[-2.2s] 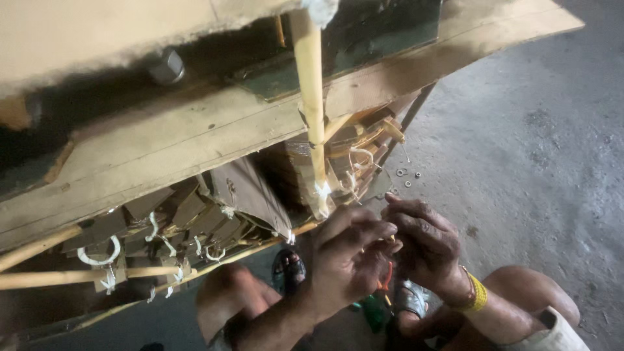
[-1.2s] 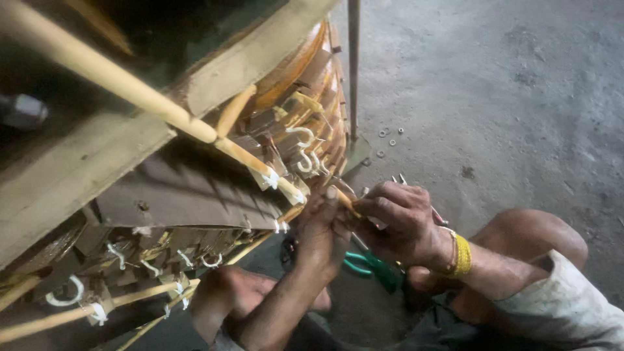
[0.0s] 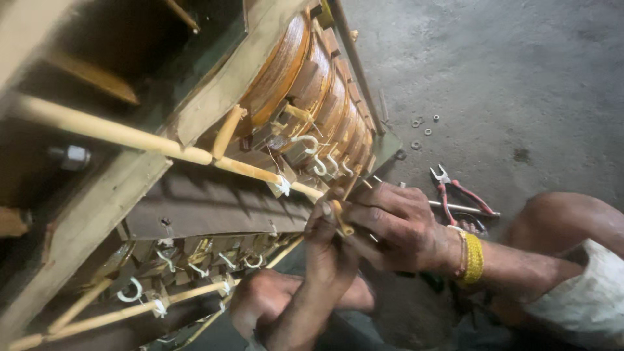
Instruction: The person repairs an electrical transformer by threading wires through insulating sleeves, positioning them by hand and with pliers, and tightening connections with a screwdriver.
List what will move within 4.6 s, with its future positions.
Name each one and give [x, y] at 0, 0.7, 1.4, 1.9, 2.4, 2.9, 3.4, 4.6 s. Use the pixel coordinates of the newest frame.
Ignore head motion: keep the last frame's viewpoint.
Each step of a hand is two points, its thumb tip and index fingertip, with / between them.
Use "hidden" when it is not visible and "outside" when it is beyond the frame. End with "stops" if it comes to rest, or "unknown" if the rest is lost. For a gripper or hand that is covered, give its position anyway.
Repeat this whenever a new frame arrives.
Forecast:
short yellow insulating sleeve: [340, 218] [337, 227] [363, 242] [338, 211] [336, 206] [328, 196] [335, 193] [345, 190]
green-handled cutters: [385, 259] [385, 259] [385, 259] [385, 259] [385, 259] [385, 259] hidden [378, 195]
left hand: [328, 208]/[340, 187] [352, 227]/[340, 215] [364, 248]/[352, 241] [327, 213]/[326, 196] [318, 201]/[319, 189] [312, 196]/[319, 193] [315, 189]/[321, 185] [322, 192]/[330, 186]
right hand: [350, 229]/[345, 211] [355, 234]/[351, 212] [347, 246]/[340, 216] [360, 231]/[351, 216] [378, 207]/[368, 185] [405, 259]/[396, 252] [378, 260]/[381, 252] [366, 222]/[374, 204]

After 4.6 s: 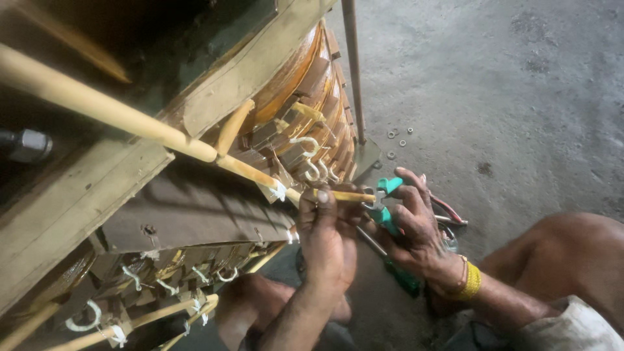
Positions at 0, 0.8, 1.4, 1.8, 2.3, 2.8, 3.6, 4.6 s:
short yellow insulating sleeve: [346, 196] [351, 203] [323, 207] [310, 205] [308, 208] [310, 206] [293, 166] [283, 166]
green-handled cutters: [383, 202] [392, 205] [395, 266] [381, 297] stops
left hand: [324, 197]/[330, 191] [334, 204]/[340, 198] [306, 200]/[318, 189] [321, 211]/[308, 187] [309, 200]/[303, 179] [314, 204]/[307, 184] [275, 160]/[282, 152] [273, 172]/[281, 163]
right hand: [364, 229]/[375, 211] [381, 203]/[386, 192] [384, 271]/[393, 267] [355, 175]/[351, 182] [286, 155]/[283, 170] [286, 170]/[283, 186] [303, 138]/[293, 136] [293, 167]/[271, 135]

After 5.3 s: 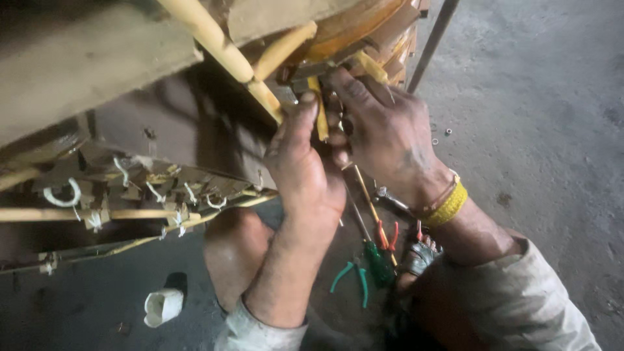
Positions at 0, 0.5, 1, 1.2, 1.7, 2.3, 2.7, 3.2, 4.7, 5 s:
short yellow insulating sleeve: [319, 107] [318, 105] [318, 100] [320, 98] [314, 102] [322, 108] [326, 114] [331, 123] [323, 85] [330, 85]
green-handled screwdriver: [371, 248] [371, 248] [371, 248] [371, 248] [371, 248] [371, 248] [371, 248] [365, 228] [433, 251] [426, 237]
left hand: [307, 103]/[316, 104] [304, 90]/[313, 85] [310, 88]/[329, 95] [308, 90]/[330, 93] [310, 92]/[314, 80] [315, 77]/[321, 57] [319, 135]/[337, 137] [321, 139]/[343, 157] [306, 121]/[308, 142] [315, 122]/[315, 143]
right hand: [341, 117]/[333, 69] [349, 127]/[340, 80] [351, 142]/[346, 122] [329, 137]/[322, 139] [331, 144]/[326, 155] [333, 140]/[329, 117] [379, 183]/[374, 174] [352, 255]/[365, 244] [469, 349]/[490, 313] [455, 342]/[475, 306]

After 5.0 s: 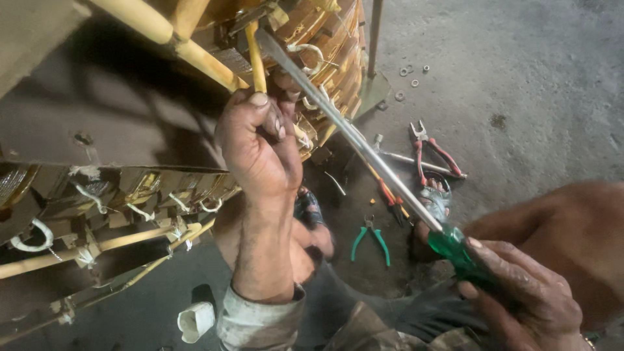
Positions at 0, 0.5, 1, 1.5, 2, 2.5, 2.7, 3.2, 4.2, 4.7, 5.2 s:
short yellow insulating sleeve: [256, 60] [252, 60] [250, 70] [248, 75] [248, 62] [244, 47] [250, 48] [264, 60] [284, 86] [262, 61] [256, 45]
green-handled screwdriver: [402, 192] [415, 181] [407, 166] [380, 168] [420, 203] [388, 190] [369, 178] stops
red-handled pliers: [428, 150] [428, 150] [428, 150] [428, 150] [428, 150] [428, 150] [428, 150] [428, 150] [428, 150] [403, 143] [379, 139]
left hand: [254, 103]/[260, 126] [257, 103]/[265, 117] [258, 107]/[262, 127] [258, 100]/[269, 104] [264, 90]/[284, 90] [235, 70]/[282, 63] [247, 64]/[275, 42] [258, 63]/[283, 55] [271, 92]/[297, 94] [264, 90]/[285, 75] [250, 55]/[284, 41]
right hand: [463, 292]/[472, 249] [487, 270]/[476, 226] [481, 259]/[463, 223] [433, 235]/[428, 201] [480, 281]/[481, 238] [400, 212]/[405, 188] [376, 180]/[380, 162] [292, 91]/[287, 101] [370, 252]/[375, 234] [402, 161]/[418, 145] [406, 171]/[401, 159]

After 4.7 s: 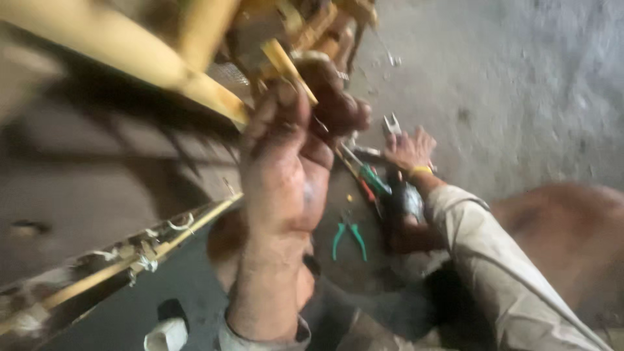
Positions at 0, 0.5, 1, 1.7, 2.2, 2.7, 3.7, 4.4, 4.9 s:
short yellow insulating sleeve: [290, 72] [287, 54] [294, 58] [296, 61] [305, 59] [315, 56] hidden hidden [332, 127]
red-handled pliers: [398, 139] [396, 149] [426, 311] [405, 295] [421, 305] [432, 279] [396, 258] [390, 234] [422, 250]
left hand: [290, 110]/[313, 87] [280, 68]/[320, 47] [289, 65]/[330, 45] [289, 60]/[312, 59] [306, 60]/[325, 58] [314, 80]/[359, 95] [299, 92]/[327, 94] [288, 67]/[304, 79] [296, 113]/[365, 78]
right hand: [387, 151]/[403, 135] [402, 170]/[395, 156] [413, 253]/[382, 207] [429, 280]/[378, 229] [423, 303]/[377, 227] [428, 297]/[385, 256] [408, 294]/[374, 247] [409, 313]/[362, 199] [448, 319]/[417, 295]

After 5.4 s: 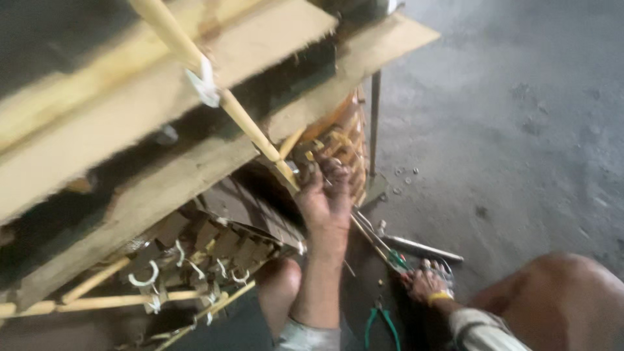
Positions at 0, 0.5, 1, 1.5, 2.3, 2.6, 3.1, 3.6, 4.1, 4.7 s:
short yellow insulating sleeve: [311, 159] [315, 162] [314, 159] [320, 159] [330, 169] hidden hidden hidden hidden hidden
wire lead with yellow sleeve: [347, 137] [347, 137] [330, 145] [335, 144] [342, 152] [346, 142] [339, 134] [343, 148] [331, 146] [334, 143]
left hand: [321, 170]/[319, 160] [317, 169]/[322, 160] [318, 170]/[314, 159] [331, 167]/[323, 157] [345, 217]/[338, 193] [319, 184]/[318, 159] [323, 167]/[318, 146] [323, 174]/[324, 153] [334, 176]/[319, 151] [328, 174]/[323, 148]
right hand: [404, 288]/[408, 274] [374, 154]/[369, 155] [339, 149]/[336, 162] [339, 154]/[329, 154] [370, 153]/[356, 142] [366, 154]/[342, 150] [350, 149]/[344, 142] [354, 161]/[349, 147] [345, 162]/[338, 153] [350, 156]/[344, 149]

